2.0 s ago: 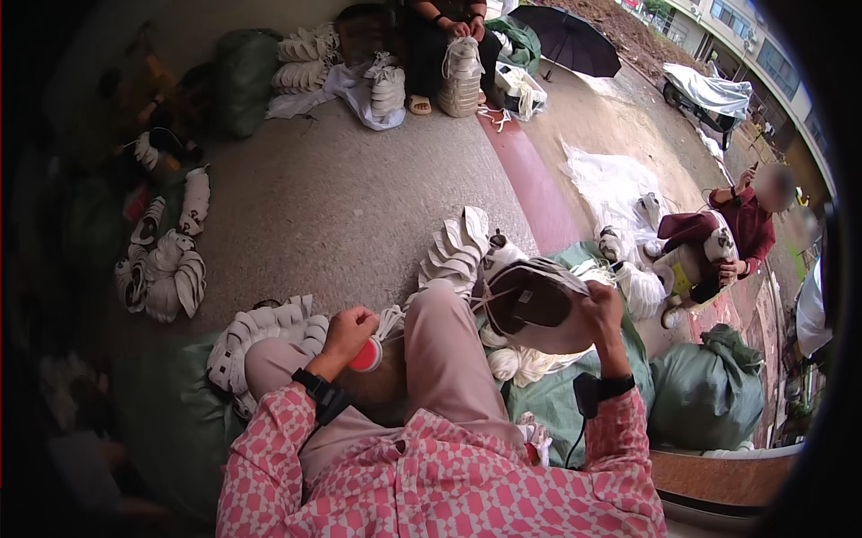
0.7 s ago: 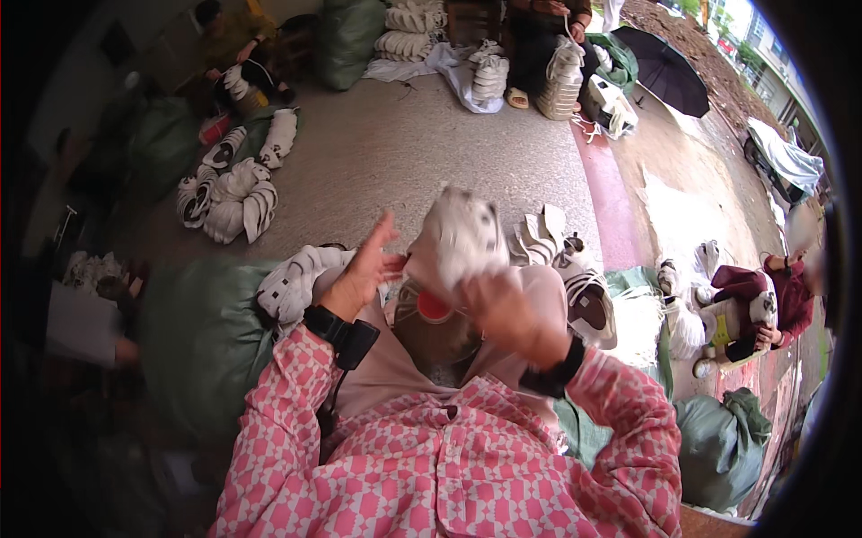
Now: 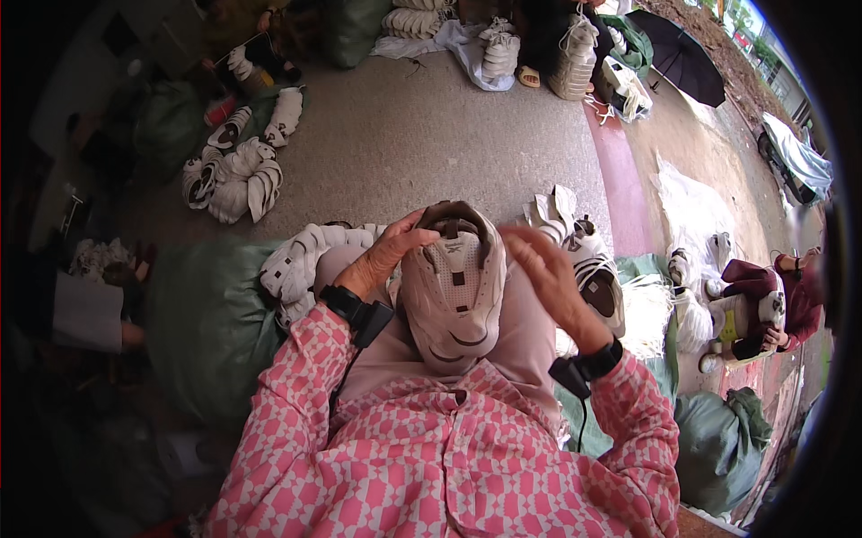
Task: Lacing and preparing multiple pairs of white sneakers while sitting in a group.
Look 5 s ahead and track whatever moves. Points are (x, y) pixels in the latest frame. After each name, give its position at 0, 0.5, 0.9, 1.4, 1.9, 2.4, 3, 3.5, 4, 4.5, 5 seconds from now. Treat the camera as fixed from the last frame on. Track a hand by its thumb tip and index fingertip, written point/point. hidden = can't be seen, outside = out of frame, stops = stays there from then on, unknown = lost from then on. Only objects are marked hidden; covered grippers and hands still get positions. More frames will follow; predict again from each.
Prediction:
stack of white sneaker uppers: (453, 285) (445, 273) (440, 276) (429, 297) (415, 295) (422, 270) (421, 282) (440, 279) (434, 275) (443, 304) (444, 307)
left hand: (437, 233)/(449, 216) (437, 194)/(450, 188) (399, 210)/(417, 211) (375, 245)/(396, 241) (342, 255)/(360, 243) (355, 222)/(381, 221) (371, 221)/(395, 229) (376, 246)/(393, 254) (383, 288)/(390, 269) (428, 246)/(426, 220) (440, 245)/(434, 224)
right hand: (499, 256)/(491, 243) (476, 206)/(468, 190) (480, 233)/(468, 211) (475, 259)/(454, 236) (470, 240)/(462, 240) (443, 257)/(446, 241) (484, 244)/(465, 250) (468, 213)/(454, 211) (485, 211)/(474, 204) (457, 235)/(459, 219) (456, 241)/(464, 223)

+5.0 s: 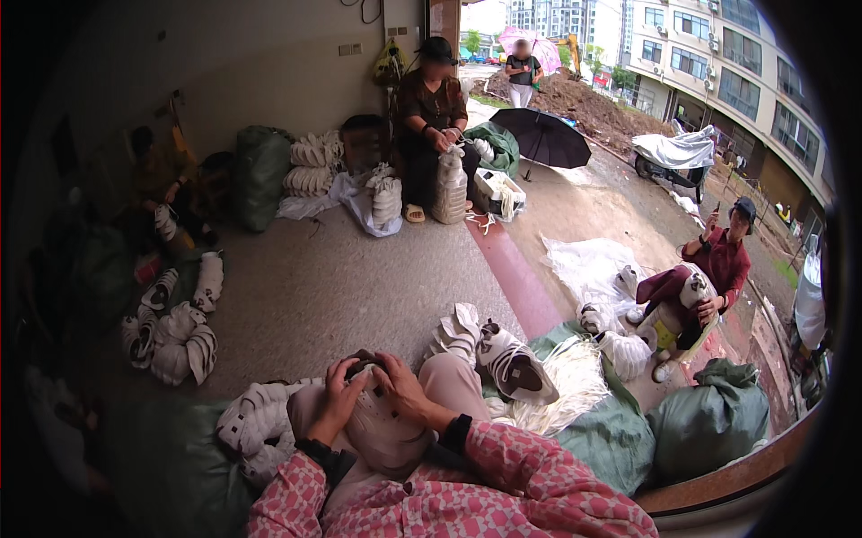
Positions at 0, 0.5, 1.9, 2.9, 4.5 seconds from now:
right hand: (376, 369)/(379, 354) (376, 365)/(378, 352) (368, 366)/(372, 353) (372, 379)/(378, 358) (459, 374)/(451, 375)

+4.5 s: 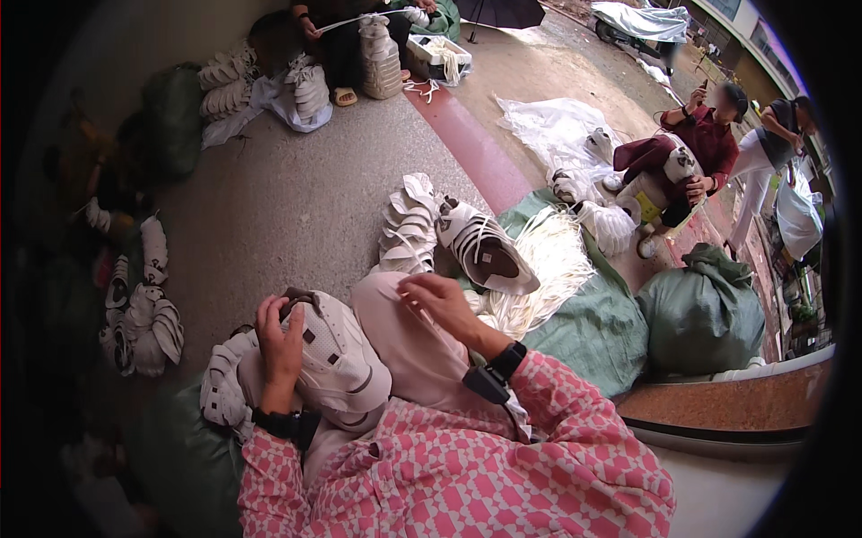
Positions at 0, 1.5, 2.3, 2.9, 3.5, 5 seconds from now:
stack of white sneaker uppers: (337, 360) (335, 358) (338, 356) (305, 360) (328, 356) (331, 353)
flat white shoelace: hidden (518, 289) (506, 254) (352, 307) (364, 346) (411, 341)
left hand: (297, 308)/(285, 302) (291, 312)/(285, 302) (296, 313)/(288, 303) (354, 366)/(361, 327) (292, 315)/(279, 305) (347, 334)/(300, 294)
right hand: (408, 289)/(400, 289) (515, 291)/(516, 287) (536, 242)/(529, 238) (365, 319)/(354, 310) (380, 348)/(361, 341) (388, 380)/(382, 377)

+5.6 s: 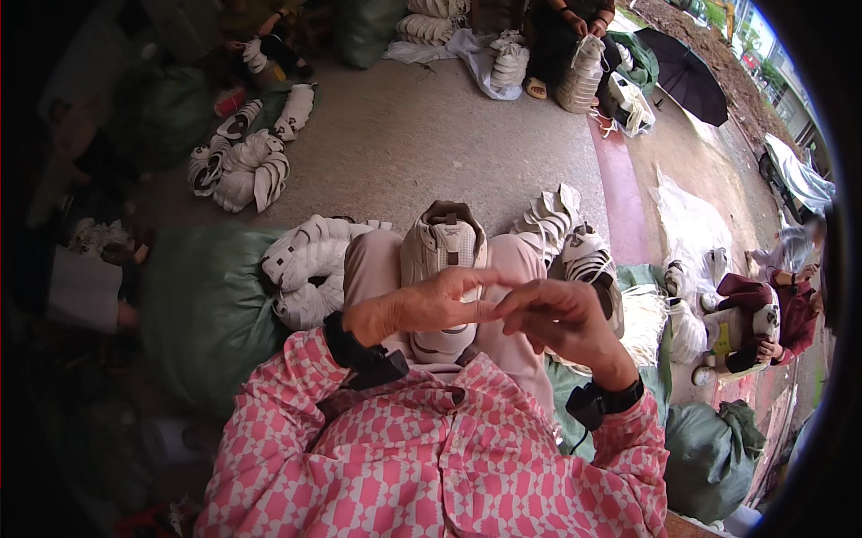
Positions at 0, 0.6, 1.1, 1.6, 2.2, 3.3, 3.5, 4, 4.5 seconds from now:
flat white shoelace: (496, 307) (443, 252) (489, 222) (416, 315) (422, 333) (458, 284) (458, 284) stops
left hand: (494, 305)/(505, 266) (204, 231)/(213, 253) (152, 239)/(159, 220) (157, 290)/(161, 284) (161, 261)/(172, 248) (448, 286)/(447, 276) (449, 287)/(449, 278) (448, 285)/(450, 277) (440, 286)/(442, 274)
right hand: (520, 323)/(508, 317) (611, 278)/(609, 268) (705, 243)/(685, 238) (685, 303)/(681, 306) (701, 316)/(701, 305) (473, 292)/(471, 288) (474, 296)/(470, 291) (467, 288)/(464, 284) (464, 284)/(465, 280)

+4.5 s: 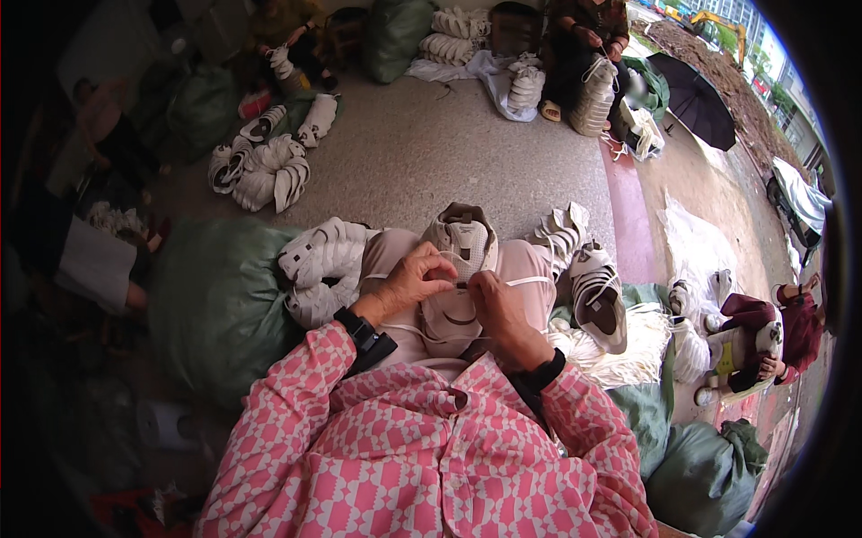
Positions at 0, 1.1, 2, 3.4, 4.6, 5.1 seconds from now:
flat white shoelace: (463, 285) (436, 283) (454, 286) stops
left hand: (451, 290)/(454, 278) (253, 240)/(261, 233) (169, 304)/(168, 297) (441, 289)/(435, 292) (441, 286)/(454, 265) (436, 296)/(444, 274)
right hand: (474, 289)/(475, 285) (578, 315)/(567, 315) (693, 378)/(694, 371) (485, 291)/(484, 300) (484, 295)/(479, 276) (459, 279)/(456, 276)

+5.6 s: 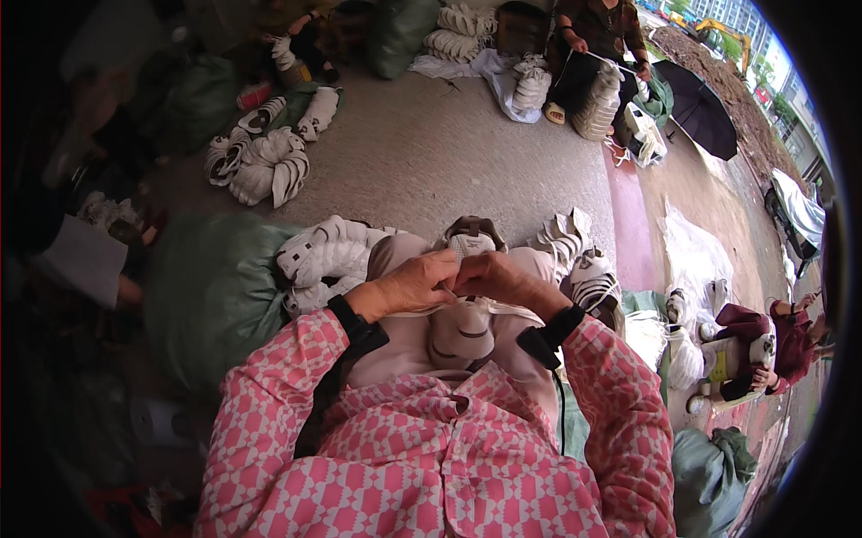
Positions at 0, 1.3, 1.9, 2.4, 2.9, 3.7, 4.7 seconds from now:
flat white shoelace: (469, 301) (484, 300) (441, 290) (462, 291) (468, 282) (466, 281) hidden
left hand: (455, 300)/(447, 285) (477, 281)/(479, 276) (393, 205)/(414, 217) (444, 263)/(459, 249) (455, 257)/(461, 251) (464, 268)/(470, 272) (475, 357)/(487, 338)
right hand: (465, 291)/(460, 289) (491, 309)/(491, 296) (469, 300)/(468, 289) (483, 275)/(478, 273) (483, 257)/(476, 257) (470, 258)/(465, 259) unknown

